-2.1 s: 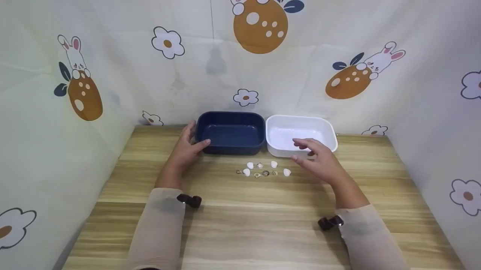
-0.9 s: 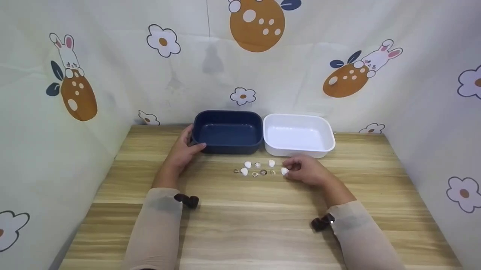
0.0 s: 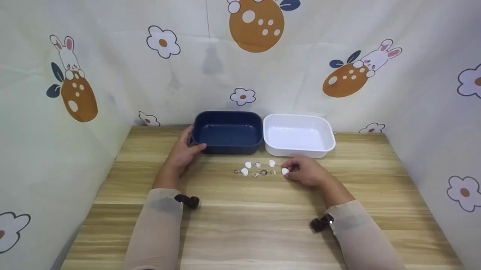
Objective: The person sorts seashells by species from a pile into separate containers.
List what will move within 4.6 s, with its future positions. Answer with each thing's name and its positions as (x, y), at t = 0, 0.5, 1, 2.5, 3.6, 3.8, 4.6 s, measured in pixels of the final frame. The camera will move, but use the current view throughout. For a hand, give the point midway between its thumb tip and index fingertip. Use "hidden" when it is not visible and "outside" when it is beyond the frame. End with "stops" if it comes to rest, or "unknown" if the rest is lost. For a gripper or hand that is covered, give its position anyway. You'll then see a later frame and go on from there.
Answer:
white heart-shaped shell: (285, 171) (276, 161) (262, 140) hidden (239, 143) stops
right hand: (281, 175) (274, 164) (258, 143) (241, 133) (267, 150) (271, 155) (270, 169)

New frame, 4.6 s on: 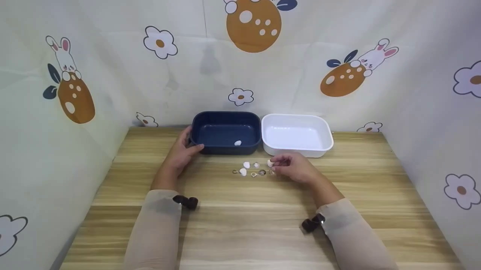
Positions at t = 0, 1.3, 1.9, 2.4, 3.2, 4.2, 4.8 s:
small gold and white shell: (272, 173) (272, 173) (272, 172) (272, 172) (279, 153) (277, 144) hidden
right hand: (269, 169) (267, 176) (268, 176) (269, 173) (277, 155) (278, 127) (274, 134)

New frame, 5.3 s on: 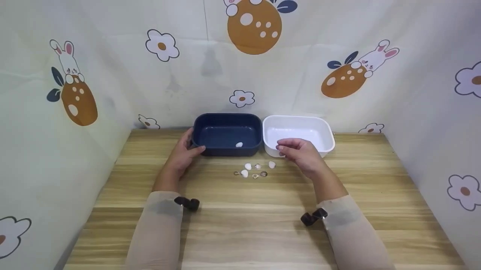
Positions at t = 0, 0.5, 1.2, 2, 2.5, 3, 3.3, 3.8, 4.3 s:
white heart-shaped shell: (272, 165) (272, 165) (272, 165) (273, 169) (272, 169) (272, 166) (269, 165) (260, 153) (249, 142)
right hand: (275, 148) (273, 158) (269, 167) (269, 172) (269, 172) (268, 170) (266, 168) (256, 156) (245, 145)

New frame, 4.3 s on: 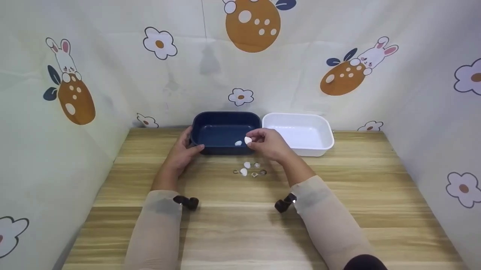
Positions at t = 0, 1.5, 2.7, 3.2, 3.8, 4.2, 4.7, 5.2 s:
right hand: (244, 143) (250, 145) (262, 163) (260, 171) stops

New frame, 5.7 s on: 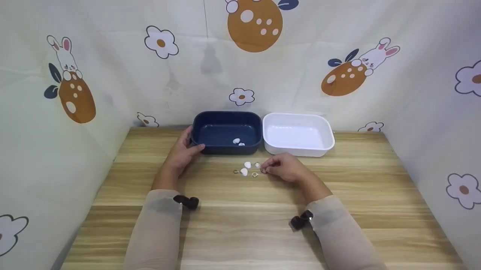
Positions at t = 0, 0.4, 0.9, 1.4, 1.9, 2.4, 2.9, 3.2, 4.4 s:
dark round shell: (264, 170) (265, 164) (278, 147) (283, 130) (277, 145) stops
right hand: (261, 171) (264, 165) (277, 148) (282, 132) (280, 127) (278, 130) (268, 142) (262, 150) (252, 176)

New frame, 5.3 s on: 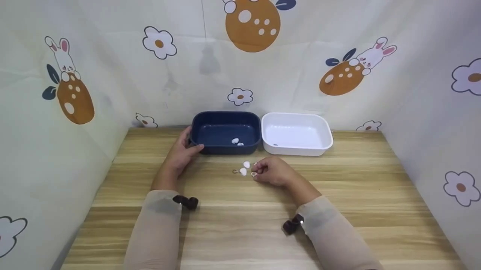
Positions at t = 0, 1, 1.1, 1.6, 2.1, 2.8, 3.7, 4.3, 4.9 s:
small diamond-shaped shell: (254, 174) (254, 172) (254, 170) (268, 153) (289, 140) (296, 135) hidden hidden hidden
right hand: (250, 178) (250, 175) (251, 174) (265, 156) (286, 143) (292, 138) (263, 148) (253, 152) (252, 163)

